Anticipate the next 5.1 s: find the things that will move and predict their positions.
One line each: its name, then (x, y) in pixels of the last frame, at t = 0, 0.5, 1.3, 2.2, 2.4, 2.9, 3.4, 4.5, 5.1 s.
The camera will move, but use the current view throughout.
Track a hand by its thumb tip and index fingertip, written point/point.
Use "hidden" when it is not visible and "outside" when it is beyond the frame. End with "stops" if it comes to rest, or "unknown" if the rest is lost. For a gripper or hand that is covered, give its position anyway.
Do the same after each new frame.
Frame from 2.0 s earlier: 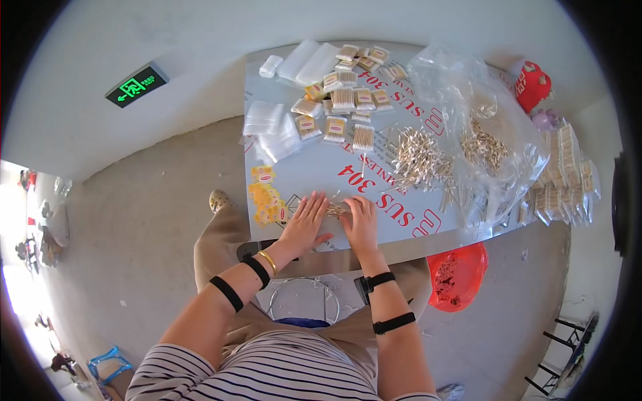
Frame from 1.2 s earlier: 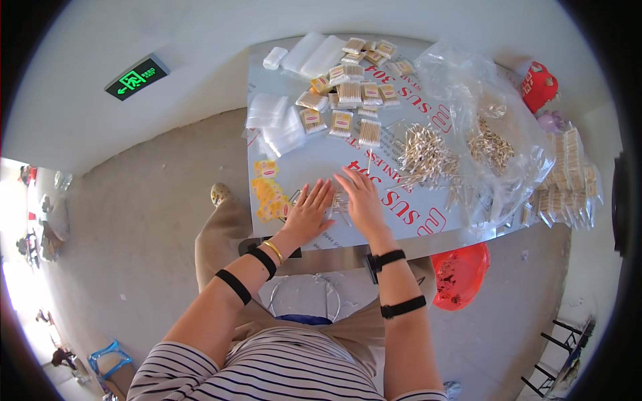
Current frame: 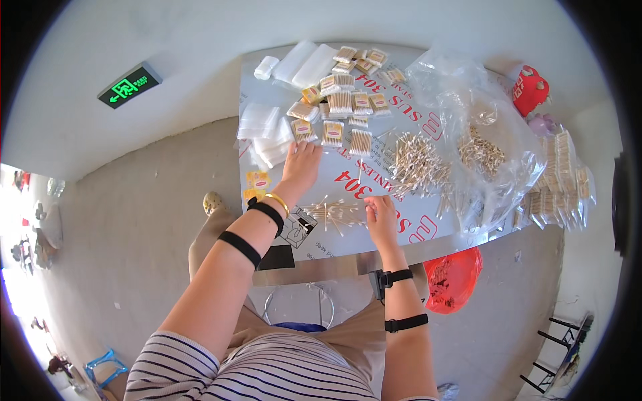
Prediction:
left hand: (313, 163)/(319, 147) (308, 163)/(311, 153) (308, 243)/(307, 202) (322, 235)/(323, 218) (323, 231)/(323, 198) (321, 227)/(326, 200) (322, 230)/(317, 194) (333, 233)/(334, 212) (320, 243)/(320, 238)
right hand: (367, 210)/(366, 202) (360, 191)/(363, 191) (348, 235)/(352, 207) (339, 233)/(349, 205) (342, 229)/(348, 202) (371, 220)/(373, 215) (350, 205)/(348, 198) (360, 226)/(361, 223) (349, 248)/(350, 245)

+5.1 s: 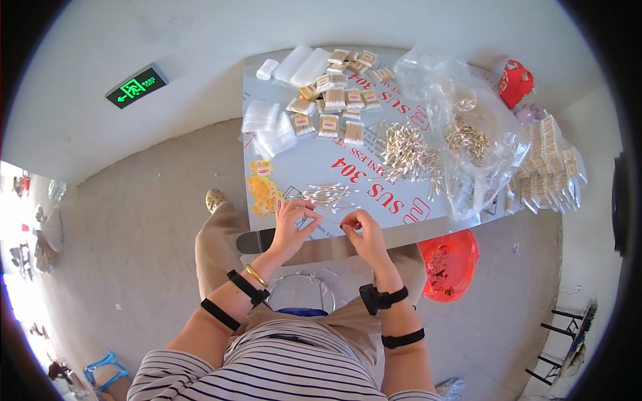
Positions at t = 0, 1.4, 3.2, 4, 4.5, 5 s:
left hand: (318, 224)/(317, 219) (312, 209)/(312, 191) (338, 219)/(331, 184) unknown
right hand: (345, 227)/(346, 224) (347, 207)/(344, 197) (358, 188)/(358, 186) (346, 206)/(345, 199) (355, 207)/(358, 192) (331, 206)/(340, 183)

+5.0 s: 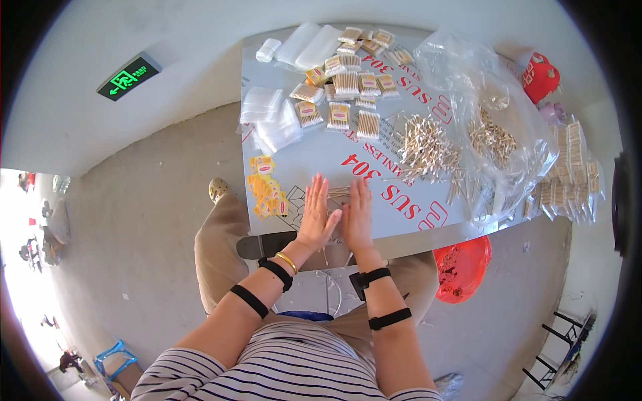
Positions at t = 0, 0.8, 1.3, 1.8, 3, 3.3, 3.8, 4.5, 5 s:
small bunch of cotton swabs: (339, 194) (340, 212) (338, 199) stops
left hand: (341, 211)/(325, 178) (338, 234)/(352, 191) (359, 242)/(379, 221) (394, 235)/(411, 218) (403, 241)/(415, 224) (409, 246)/(421, 228) (405, 252)/(418, 239) (329, 275)/(327, 275) (331, 265)/(330, 268)
right hand: (343, 205)/(353, 181) (391, 226)/(393, 212) (456, 299)/(458, 294) (350, 334)/(351, 335) (376, 329)/(372, 331) (447, 318)/(443, 319) (395, 276)/(394, 277) (367, 266)/(370, 267) (348, 279)/(349, 280)

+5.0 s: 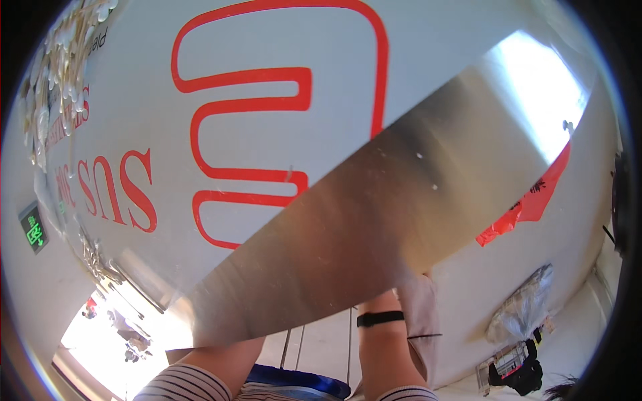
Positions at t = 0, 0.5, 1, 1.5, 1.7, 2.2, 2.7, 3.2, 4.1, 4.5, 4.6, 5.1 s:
wooden cotton swab: hidden hidden hidden (370, 324) outside hidden hidden hidden hidden (213, 323) (254, 237) (102, 320)
wooden cotton swab: hidden hidden hidden (289, 324) outside hidden hidden hidden hidden (121, 384) (135, 372) (117, 395)
wooden cotton swab: hidden hidden hidden (282, 328) outside hidden hidden hidden hidden (129, 384) (140, 372) (120, 392)
left hand: (295, 230)/(298, 232) (301, 234)/(302, 243) (290, 238)/(294, 248) (298, 340)/(311, 321) outside unknown
right hand: (345, 216)/(349, 215) (349, 253)/(354, 252) (361, 257)/(363, 256) (356, 328)/(362, 327) outside unknown

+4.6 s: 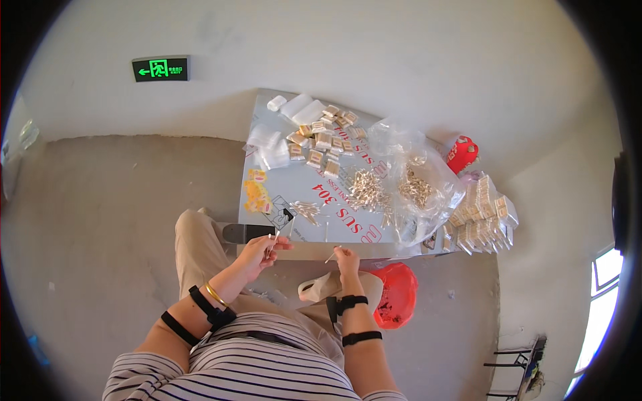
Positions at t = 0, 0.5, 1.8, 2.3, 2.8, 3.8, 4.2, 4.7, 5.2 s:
wooden cotton swab: (332, 255) (318, 224) hidden hidden hidden hidden hidden hidden hidden
wooden cotton swab: (275, 241) (287, 231) (331, 252) (323, 254) (327, 259) hidden hidden hidden hidden
wooden cotton swab: (269, 244) (276, 232) (310, 252) (292, 248) (289, 247) (326, 259) (340, 263) (332, 254) (334, 268)
left hand: (274, 239)/(283, 241) (284, 235)/(295, 234) (317, 253)/(331, 259) (318, 256)/(316, 251) (317, 256)/(312, 251) (335, 282)/(343, 230) (336, 274)/(343, 252) (333, 265)/(330, 266) (335, 275)/(332, 278)
right hand: (333, 244)/(334, 247) (319, 227)/(321, 229) (346, 239)/(346, 242) (344, 261)/(342, 257) (341, 266)/(339, 261) (370, 271)/(374, 263) (343, 262)/(343, 256) (348, 262)/(358, 258) (348, 270)/(353, 260)

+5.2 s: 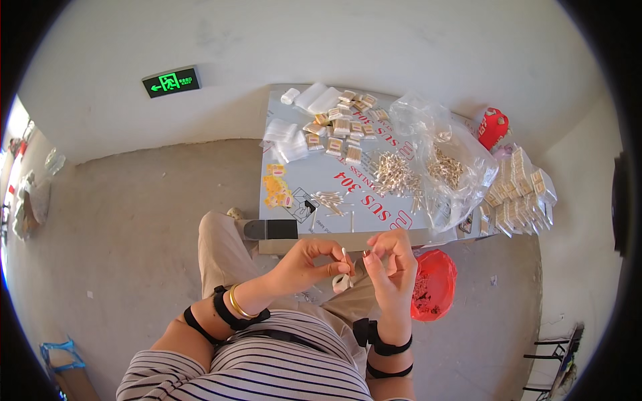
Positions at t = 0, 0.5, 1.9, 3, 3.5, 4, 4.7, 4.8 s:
wooden cotton swab: (346, 260) (335, 241) hidden hidden hidden hidden hidden hidden
left hand: (346, 268)/(345, 271) (334, 243)/(333, 248) (312, 227)/(309, 222) (316, 230)/(316, 227) (326, 230)/(329, 203) (324, 222)/(328, 199) stops
right hand: (358, 263)/(365, 250) (360, 275)/(369, 268) (350, 234)/(349, 229) (340, 227)/(342, 223) (348, 216)/(349, 209) (350, 211)/(350, 207) (349, 218)/(352, 212) (348, 218)/(351, 213)

